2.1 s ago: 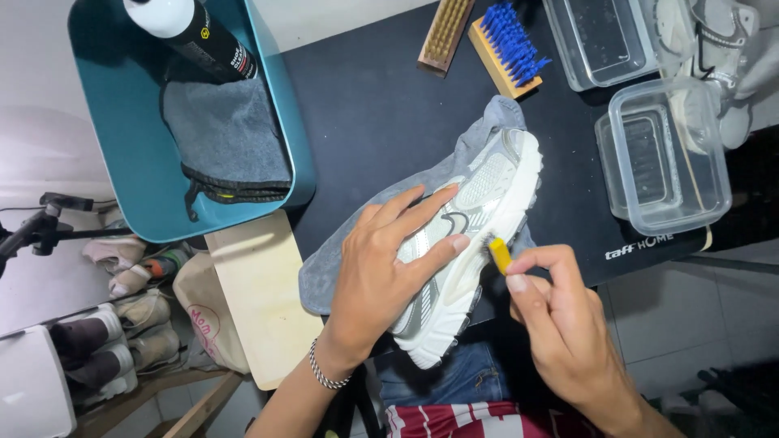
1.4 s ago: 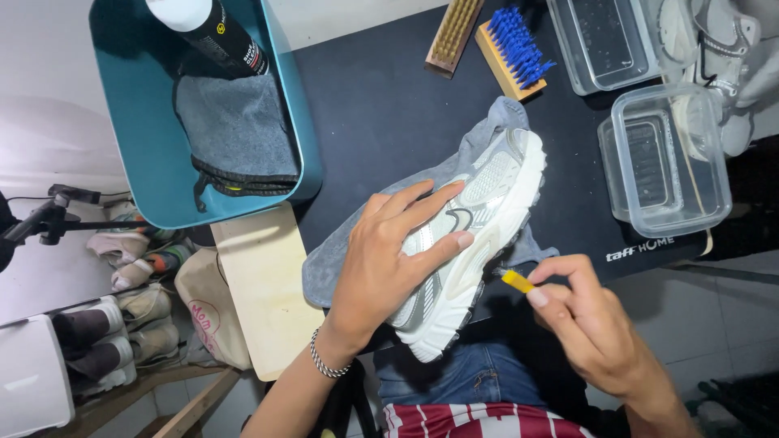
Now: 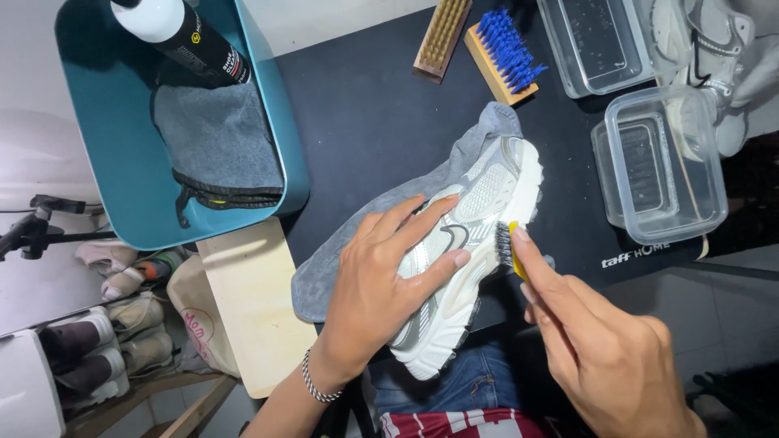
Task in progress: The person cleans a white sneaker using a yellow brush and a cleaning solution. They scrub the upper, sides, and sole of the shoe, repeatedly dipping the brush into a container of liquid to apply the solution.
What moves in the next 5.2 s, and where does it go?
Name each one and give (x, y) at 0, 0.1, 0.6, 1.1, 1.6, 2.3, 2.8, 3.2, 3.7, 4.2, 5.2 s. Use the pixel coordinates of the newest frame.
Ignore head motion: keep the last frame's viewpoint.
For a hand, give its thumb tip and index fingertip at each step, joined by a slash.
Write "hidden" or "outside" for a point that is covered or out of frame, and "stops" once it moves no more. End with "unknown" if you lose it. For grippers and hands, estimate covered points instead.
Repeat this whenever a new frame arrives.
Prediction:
white sneaker: (467, 253) (466, 252) (465, 254) (461, 257) (464, 257) (464, 258) (467, 255) (468, 255) (484, 234) (474, 192) (481, 189)
yellow brush: (516, 253) (512, 256) (518, 260) (511, 266) (626, 208) (543, 251) (667, 156) (680, 90) (721, 169) (775, 186) (725, 182)
left hand: (463, 255)/(454, 201) (462, 255)/(453, 201) (461, 257)/(452, 201) (459, 255)/(450, 201) (448, 240)/(453, 199) (444, 240)/(454, 202) (493, 298)/(462, 195) (496, 284)/(464, 187) (476, 292)/(539, 219) (450, 249)/(531, 173) (440, 233)/(519, 155)
right hand: (544, 296)/(518, 241) (531, 290)/(512, 246) (535, 292)/(521, 249) (529, 304)/(508, 258) (528, 220)/(540, 226) (479, 279)/(491, 294) (585, 167)/(613, 176) (561, 129)/(614, 137) (682, 152)/(692, 172) (744, 175)/(735, 158) (704, 184)/(702, 157)

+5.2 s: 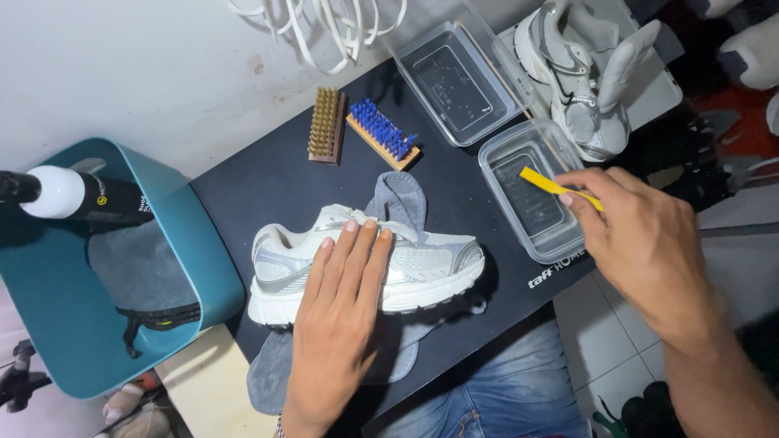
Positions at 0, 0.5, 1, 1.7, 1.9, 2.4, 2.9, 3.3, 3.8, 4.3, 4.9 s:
white sneaker: (365, 268) (368, 279) (369, 281) (373, 285) stops
yellow brush: (584, 198) (607, 225) (570, 251) (554, 263) (525, 289) (558, 262) (535, 284) (598, 248) (555, 252) (549, 270) (552, 287)
left hand: (344, 313)/(384, 234) (358, 305)/(388, 251) (375, 287)/(393, 254) (384, 296)/(402, 263) (387, 295)/(401, 267) (388, 295)/(405, 266) (378, 306)/(403, 268) (380, 305)/(400, 267) (387, 301)/(403, 268) stops
right hand: (569, 204)/(561, 181) (601, 223)/(585, 206) (517, 249)/(539, 265) (504, 264)/(513, 272) (457, 308)/(479, 308) (506, 262)/(528, 271) (481, 289)/(504, 297) (548, 247)/(570, 250) (510, 256)/(523, 261) (491, 283)/(510, 284) (495, 278)/(510, 287)

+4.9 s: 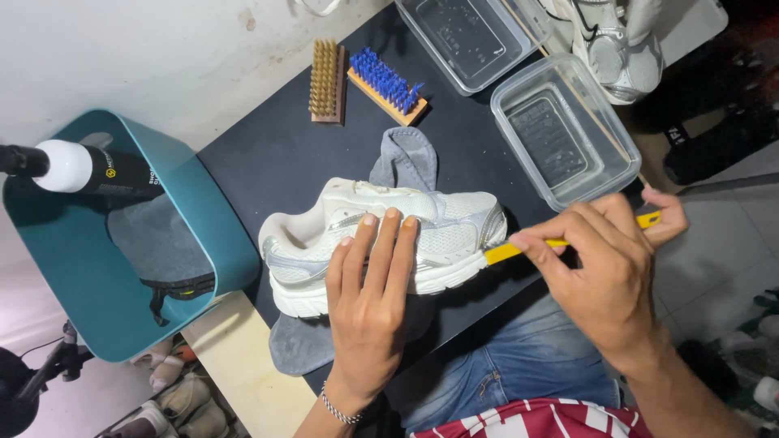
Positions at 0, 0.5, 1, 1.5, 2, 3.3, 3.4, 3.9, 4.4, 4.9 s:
yellow brush: (570, 238) (528, 259) (543, 243) (561, 226) (512, 262) (540, 242) (496, 255) (498, 259) (493, 255) (485, 256)
left hand: (396, 259)/(410, 222) (395, 251)/(410, 214) (384, 253)/(406, 210) (378, 256)/(403, 211) (394, 248)/(408, 212) (377, 263)/(396, 237) (390, 262)/(399, 240) (383, 261)/(396, 238) (391, 256)/(401, 230) (432, 297)/(399, 204)
right hand: (507, 232)/(524, 241) (465, 257)/(495, 267) (487, 251)/(510, 248) (508, 225)/(532, 223) (458, 264)/(476, 271) (460, 241)/(490, 266) (415, 258)/(454, 280) (419, 259)/(449, 278) (415, 258)/(443, 274) (412, 263)/(443, 279)

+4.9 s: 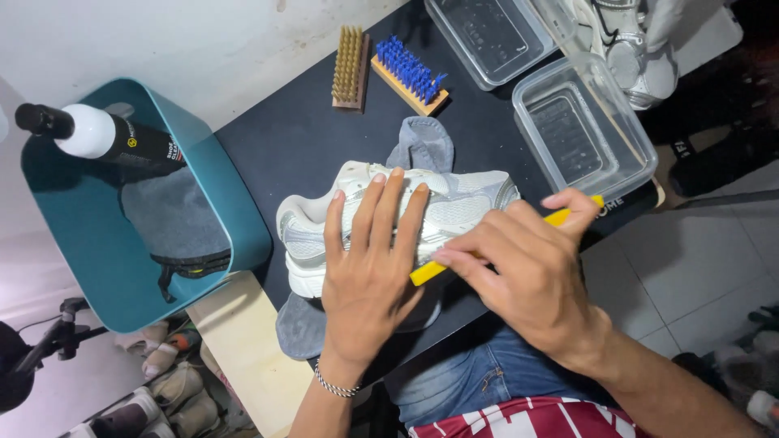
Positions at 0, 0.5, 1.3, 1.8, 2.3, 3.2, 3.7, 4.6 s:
yellow brush: (506, 240) (530, 229) (533, 217) (533, 230) (573, 228) (572, 251) (578, 201) (529, 249)
left hand: (454, 276)/(421, 186) (434, 244)/(428, 184) (438, 243)/(433, 183) (427, 253)/(432, 184) (429, 249)/(435, 186) (429, 252)/(439, 201) (453, 258)/(446, 209) (427, 243)/(434, 195)
right hand: (432, 244)/(462, 262) (461, 225)/(481, 244) (492, 216)/(518, 213) (503, 225)/(525, 236) (544, 225)/(563, 231) (540, 248)/(565, 259) (529, 215)/(533, 212) (466, 246)/(490, 264)

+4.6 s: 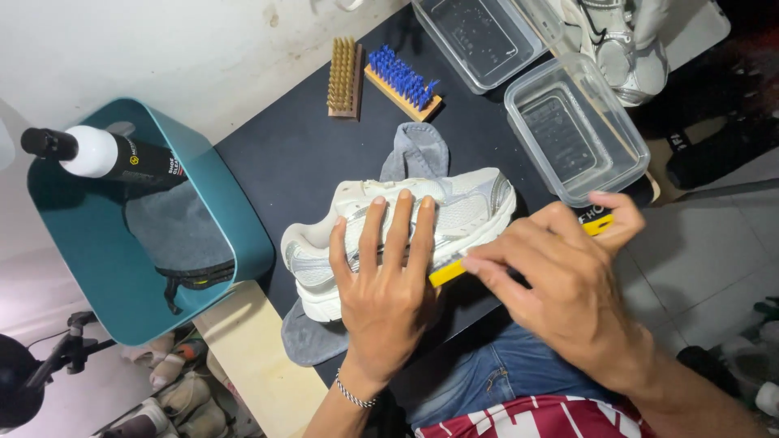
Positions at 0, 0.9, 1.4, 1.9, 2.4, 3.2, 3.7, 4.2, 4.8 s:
white sneaker: (397, 241) (393, 243) (392, 234) (389, 236) (393, 235) (410, 235) (387, 252) (375, 250) (368, 257)
yellow brush: (522, 249) (515, 264) (483, 264) (536, 218) (520, 249) (529, 234) (503, 230) (459, 254) (431, 259)
left hand: (423, 247)/(428, 201) (413, 277)/(368, 220) (415, 273)/(350, 200) (407, 260)/(345, 202) (410, 259)/(352, 203) (421, 267)/(373, 230) (378, 260)/(331, 241) (346, 268)/(314, 251) (356, 295)/(340, 262)
right hand: (461, 249)/(485, 266) (461, 260)/(485, 284) (428, 260)/(450, 274) (475, 221)/(502, 221) (497, 245)/(501, 248) (509, 237)/(508, 217) (497, 233)/(492, 212) (452, 259)/(445, 225) (435, 271)/(429, 233)

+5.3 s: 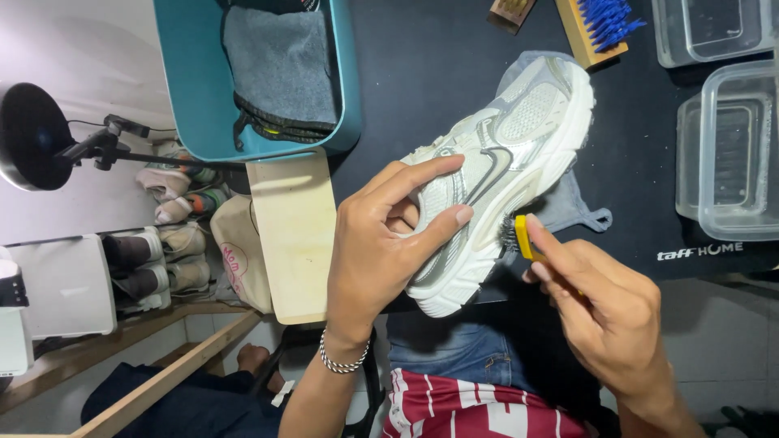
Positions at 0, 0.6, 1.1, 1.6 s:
yellow brush: (536, 249) (521, 265) (511, 321) (607, 206)
left hand: (466, 208)/(460, 163) (481, 219)/(475, 179) (483, 227)/(478, 192) (419, 207)/(406, 135)
right hand: (541, 268)/(533, 225) (552, 291)/(517, 253) (517, 330)/(476, 299) (616, 223)/(621, 177)

